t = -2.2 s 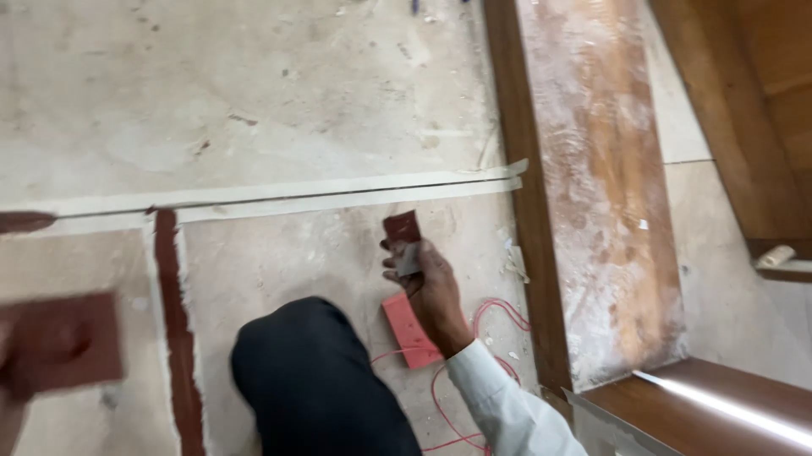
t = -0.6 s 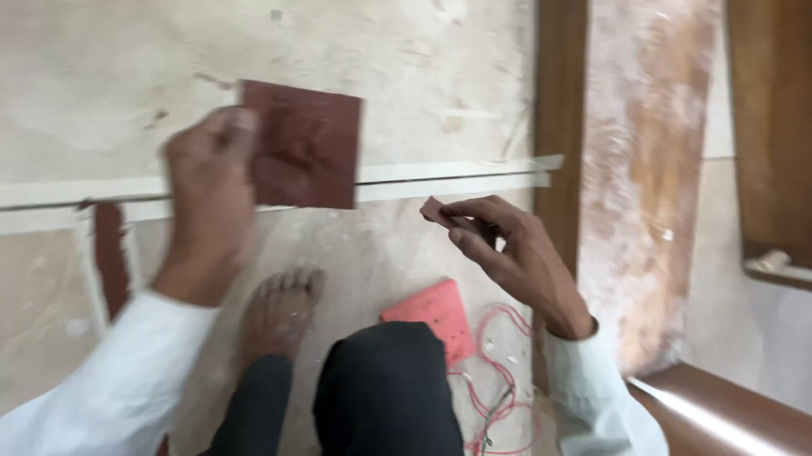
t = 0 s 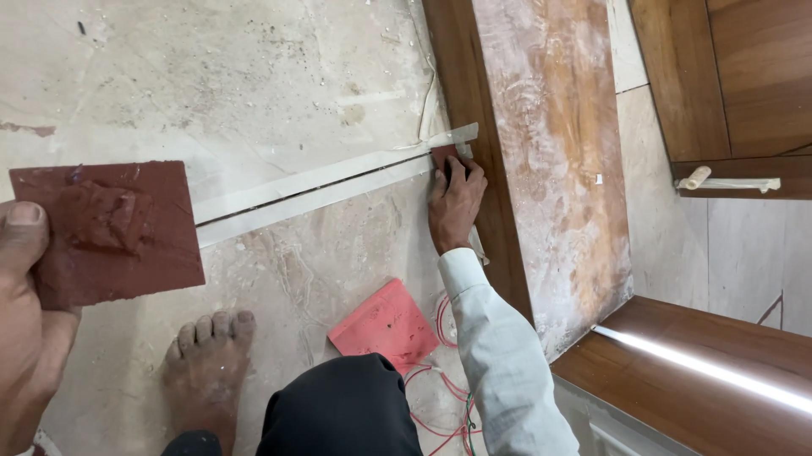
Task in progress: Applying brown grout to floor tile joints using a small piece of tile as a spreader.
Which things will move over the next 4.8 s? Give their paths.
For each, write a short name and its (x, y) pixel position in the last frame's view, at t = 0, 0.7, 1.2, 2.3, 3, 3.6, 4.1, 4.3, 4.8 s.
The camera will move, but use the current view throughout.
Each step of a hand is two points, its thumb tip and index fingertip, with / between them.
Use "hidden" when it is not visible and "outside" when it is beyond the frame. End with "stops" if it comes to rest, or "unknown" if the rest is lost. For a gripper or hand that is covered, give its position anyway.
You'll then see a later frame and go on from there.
square tile palette loaded with brown grout: (110, 233) (120, 251) (108, 263) (192, 245) (236, 228) (233, 238) (174, 264) (166, 274) (155, 287)
small grout-coated tile spreader: (445, 160) (444, 155) (443, 154) (433, 175) (315, 248) (374, 213) (448, 169) (447, 158) (442, 157)
left hand: (26, 208)/(75, 201) (48, 233)/(81, 222) (22, 241)/(68, 230) (121, 225)/(158, 213) (159, 204)/(209, 191) (167, 192)/(214, 194) (117, 224)/(157, 222) (109, 234)/(138, 239) (101, 247)/(133, 250)
right hand: (440, 173)/(450, 158) (437, 168)/(447, 154) (437, 168)/(445, 154) (451, 190)/(446, 178) (354, 256)/(319, 247) (401, 235)/(367, 228) (462, 180)/(466, 181) (457, 175)/(456, 171) (458, 190)/(451, 177)

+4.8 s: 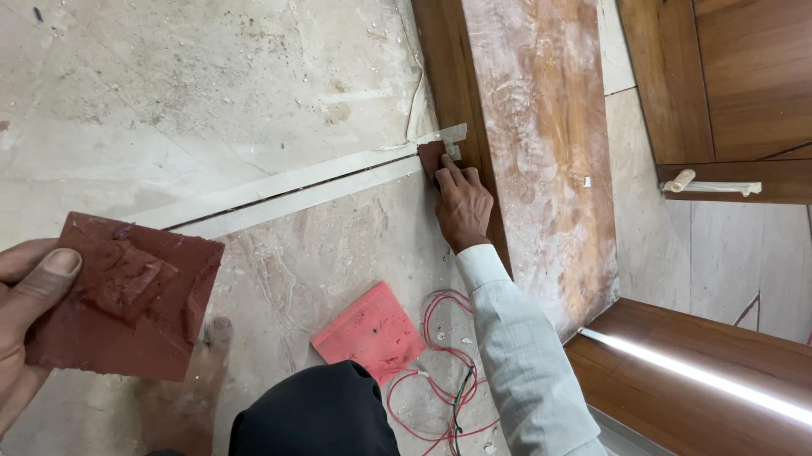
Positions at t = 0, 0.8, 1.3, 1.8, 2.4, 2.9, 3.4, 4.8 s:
square tile palette loaded with brown grout: (127, 295) (128, 304) (126, 309) (119, 317) (131, 320) (100, 305) (114, 311) (171, 248)
small grout-coated tile spreader: (433, 158) (460, 180) (451, 145) (449, 141) (438, 147) (496, 203) (438, 183) (351, 210)
left hand: (65, 254)/(103, 256) (57, 263)/(96, 263) (45, 274)/(101, 261) (23, 280)/(99, 271) (40, 275)/(112, 267) (18, 265)/(77, 253) (39, 266)/(102, 265) (89, 216)/(137, 223)
right hand: (449, 191)/(442, 179) (470, 192)/(473, 182) (458, 140)/(466, 133) (459, 145)/(466, 124) (446, 151)/(453, 133) (503, 216)/(503, 201) (442, 198)/(441, 189) (366, 235)/(357, 205)

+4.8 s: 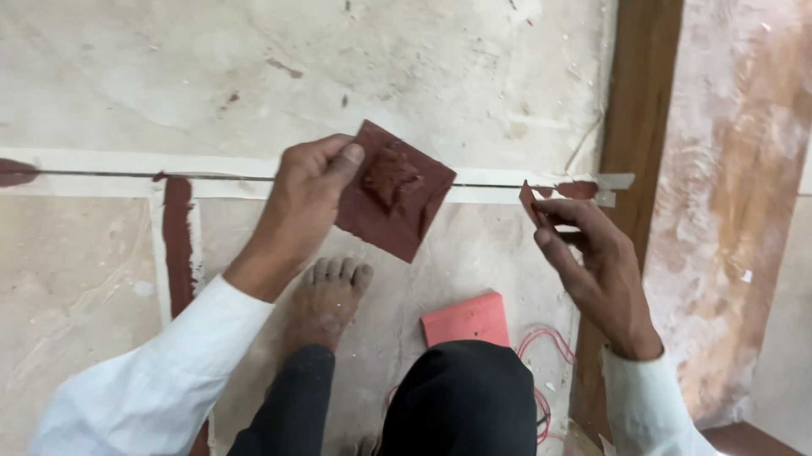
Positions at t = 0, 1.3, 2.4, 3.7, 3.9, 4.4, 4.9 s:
square tile palette loaded with brown grout: (391, 190) (343, 169) (324, 169) (345, 175) (359, 173) (324, 155) (310, 158)
small grout-coated tile spreader: (533, 208) (558, 222) (517, 200) (462, 206) (419, 197) (464, 214) (469, 193)
left hand: (357, 147)/(376, 163) (305, 134)/(330, 135) (282, 131)/(313, 130) (310, 139)/(338, 151) (326, 138)/(345, 159) (279, 126)/(302, 146) (267, 127)/(292, 133)
right hand: (540, 233)/(539, 205) (559, 234)/(566, 217) (514, 212)/(520, 198) (459, 233)/(453, 193) (417, 222)/(405, 186) (469, 235)/(470, 208) (464, 205)/(475, 185)

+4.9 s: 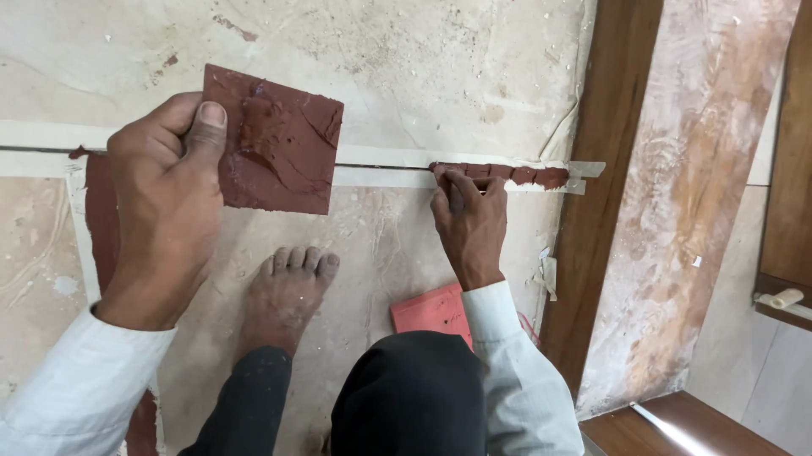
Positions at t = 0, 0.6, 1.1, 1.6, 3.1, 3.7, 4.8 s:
square tile palette loaded with brown grout: (270, 142) (235, 139) (214, 146) (195, 157) (281, 144) (238, 154) (250, 155)
small grout-coated tile spreader: (445, 181) (409, 174) (382, 184) (375, 197) (449, 187) (361, 175) (415, 164)
left hand: (217, 104)/(248, 111) (175, 102)/(211, 102) (144, 105)/(185, 99) (125, 128)/(161, 120) (226, 112)/(254, 103) (175, 120)/(208, 115) (187, 118)/(225, 113)
right hand: (439, 193)/(451, 172) (403, 188)/(411, 167) (368, 200)/(379, 176) (374, 214)/(380, 193) (456, 203)/(449, 175) (343, 190)/(367, 164) (422, 183)/(410, 163)

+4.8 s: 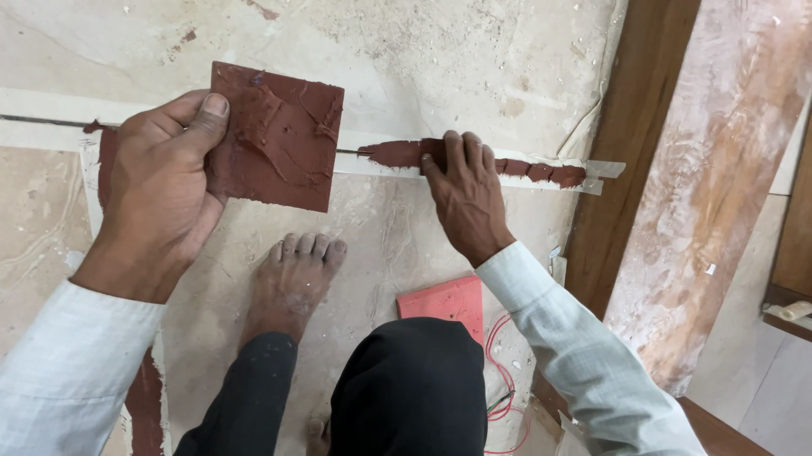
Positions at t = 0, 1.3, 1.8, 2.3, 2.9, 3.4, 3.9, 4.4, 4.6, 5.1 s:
square tile palette loaded with brown grout: (273, 137) (333, 158) (301, 155) (288, 157) (299, 149) (298, 149) (92, 131) (122, 229) (135, 241) (136, 250)
small grout-coated tile spreader: (435, 155) (502, 237) (588, 177) (584, 177) (541, 168) (471, 161) (386, 154) (573, 185) (558, 179) (544, 203)
left hand: (211, 95)/(249, 92) (312, 107)/(342, 119) (277, 101)/(302, 114) (255, 105)/(286, 119) (253, 96)/(288, 100) (250, 96)/(285, 96) (330, 264)/(329, 239) (326, 278)/(339, 244) stops
right hand: (441, 174)/(430, 153) (514, 244)/(514, 233) (587, 185)/(609, 171) (587, 181)/(603, 171) (542, 176)/(555, 166) (472, 168)/(485, 157) (384, 163)/(394, 148) (579, 188)/(578, 181) (568, 177)/(565, 174) (557, 207)/(550, 202)

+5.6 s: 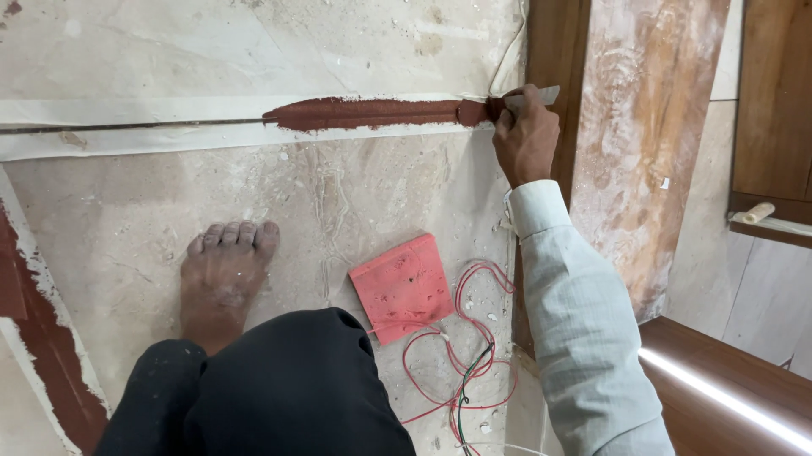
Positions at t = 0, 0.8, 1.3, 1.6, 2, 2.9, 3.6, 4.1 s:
square tile palette loaded with brown grout: (9, 279) outside hidden hidden outside hidden outside outside
small grout-coated tile spreader: (504, 106) (285, 170) (352, 194) (292, 193) outside outside (235, 136) (246, 122)
left hand: (244, 269)/(261, 226) (278, 275)/(267, 231) unknown
right hand: (508, 110)/(515, 103) (306, 178)/(303, 141) (365, 193)/(336, 157) (308, 170)/(268, 161) outside outside (221, 159)/(248, 133) (232, 143)/(254, 115)

